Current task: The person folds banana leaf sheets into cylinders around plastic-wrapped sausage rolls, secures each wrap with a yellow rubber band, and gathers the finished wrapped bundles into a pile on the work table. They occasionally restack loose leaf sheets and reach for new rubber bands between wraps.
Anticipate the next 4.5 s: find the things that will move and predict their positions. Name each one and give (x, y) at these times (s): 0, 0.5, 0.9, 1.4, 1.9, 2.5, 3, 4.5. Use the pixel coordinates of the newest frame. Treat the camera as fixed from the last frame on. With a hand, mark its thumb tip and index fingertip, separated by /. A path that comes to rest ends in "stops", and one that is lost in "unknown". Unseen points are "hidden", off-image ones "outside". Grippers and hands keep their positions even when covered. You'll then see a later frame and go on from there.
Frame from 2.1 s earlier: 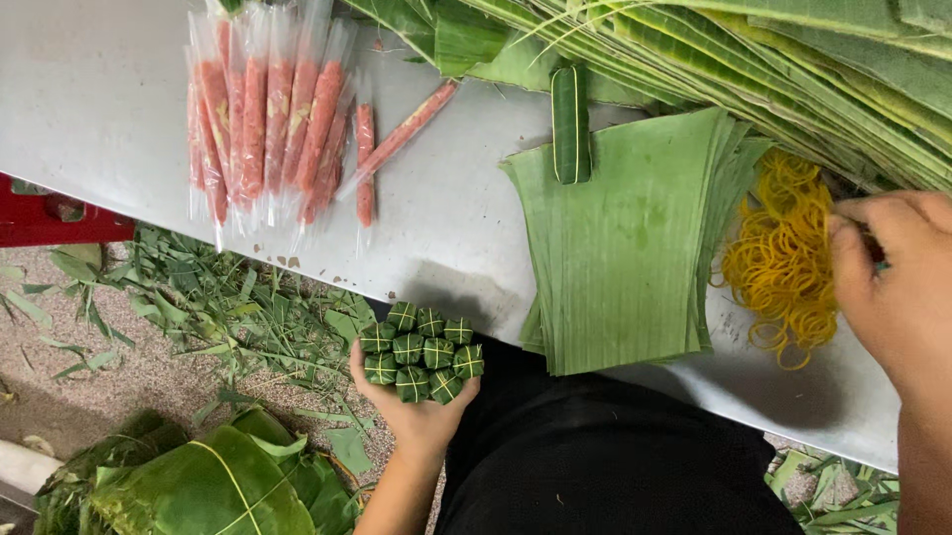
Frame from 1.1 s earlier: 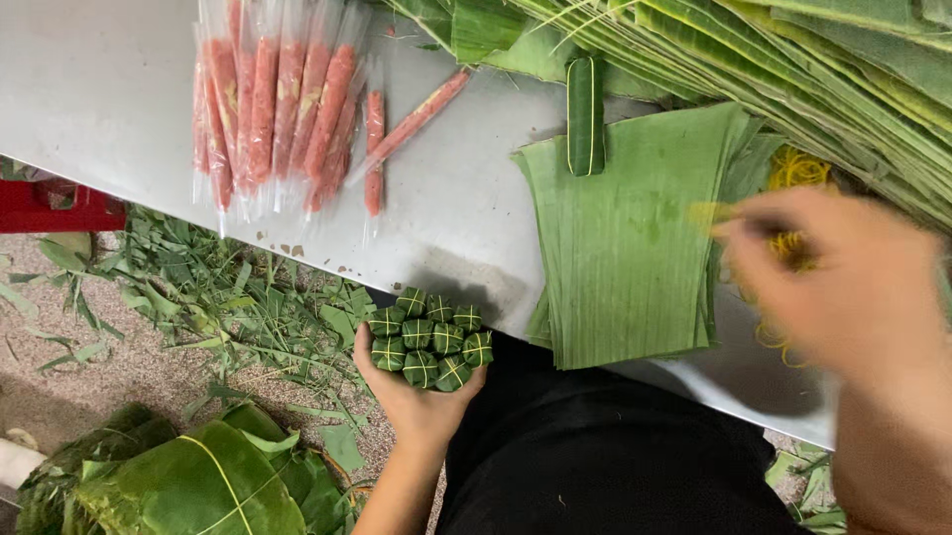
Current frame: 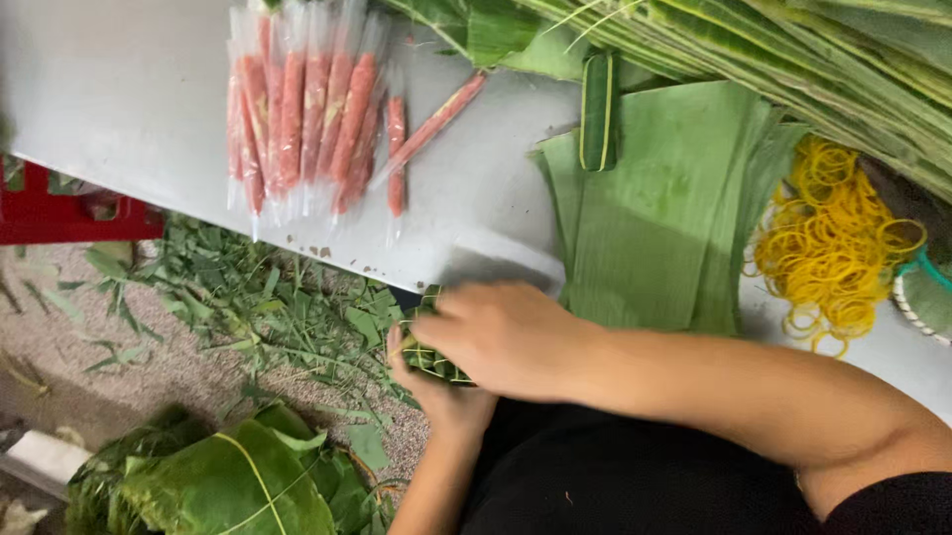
bunch of leaf-wrapped rolls: (443, 342) (463, 346) (443, 358) (631, 253) (598, 252) hidden hidden hidden
yellow rubber band: (421, 361) (526, 391) (520, 355) (636, 195) hidden hidden hidden hidden
left hand: (505, 351)/(400, 334) (519, 360)/(406, 349) (517, 362)/(368, 361) (623, 315)/(591, 195) (586, 305)/(577, 191) (613, 334)/(634, 259) (604, 292)/(597, 249) (179, 75)/(170, 30)
right hand: (446, 344)/(442, 333) (541, 388)/(513, 318) (544, 388)/(529, 365) (717, 264)/(672, 196) (611, 318)/(584, 256) (861, 333)/(944, 265) (818, 161)/(897, 74) (909, 11)/outside

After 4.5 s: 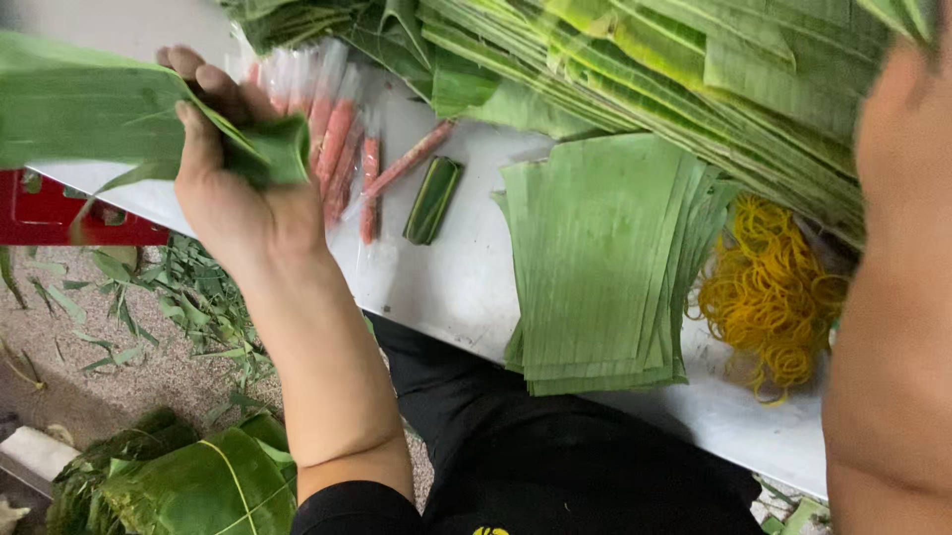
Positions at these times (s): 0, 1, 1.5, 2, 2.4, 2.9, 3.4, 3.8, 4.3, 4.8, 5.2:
plastic-wrapped pink sausage roll: (406, 160) (406, 160) (406, 160) (406, 160) (406, 160) (411, 144) (572, 289) (591, 293) hidden hidden hidden
narrow banana leaf strips: (134, 111) (640, 260) (622, 341) (571, 361) (587, 354) (601, 248) (603, 247) (603, 247) (602, 232) (595, 222) (595, 205)
left hand: (177, 109)/(172, 70) (589, 369)/(603, 330) (586, 346)/(608, 338) (602, 328)/(610, 302) (594, 375)/(580, 352) (415, 152)/(399, 139) (519, 278)/(554, 279) (553, 302)/(547, 291) (574, 301)/(584, 275) (573, 279)/(580, 253) (576, 245)/(586, 220)
right hand: (842, 83)/outside (646, 228)/(625, 209) (627, 329)/(603, 309) (579, 398)/(586, 346) (600, 338)/(605, 308) (567, 342)/(553, 299) (628, 309)/(617, 319) (623, 307)/(645, 305) (610, 311)/(609, 287) (612, 291)/(609, 257) (613, 250)/(610, 216)

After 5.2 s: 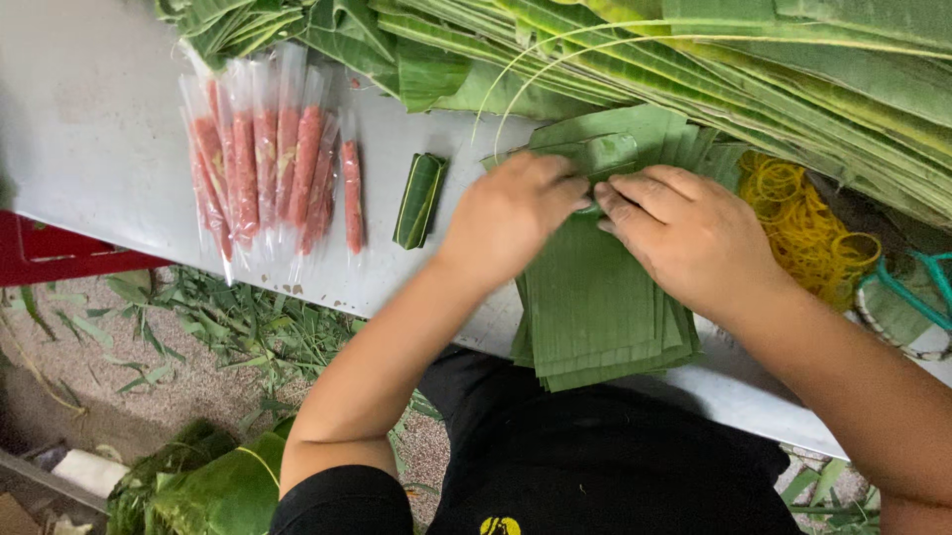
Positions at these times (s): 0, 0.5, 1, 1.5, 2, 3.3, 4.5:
narrow banana leaf strips: (592, 181) (567, 272) (583, 254) hidden hidden hidden hidden
trimmed banana leaf sheet: (588, 267) (588, 267) (585, 227) (587, 210) (580, 182) (586, 302) (636, 315)
left hand: (576, 225)/(584, 199) (564, 360)/(581, 332) (572, 258)/(580, 224) (577, 250)/(581, 221) (575, 217)/(567, 155) (589, 360)/(566, 243) (602, 379)/(632, 285)
right hand: (616, 226)/(609, 191) (609, 332)/(596, 279) (615, 296)/(604, 260) (605, 267)/(599, 227) (601, 215)/(593, 167) (605, 364)/(586, 277) (653, 291)/(634, 280)

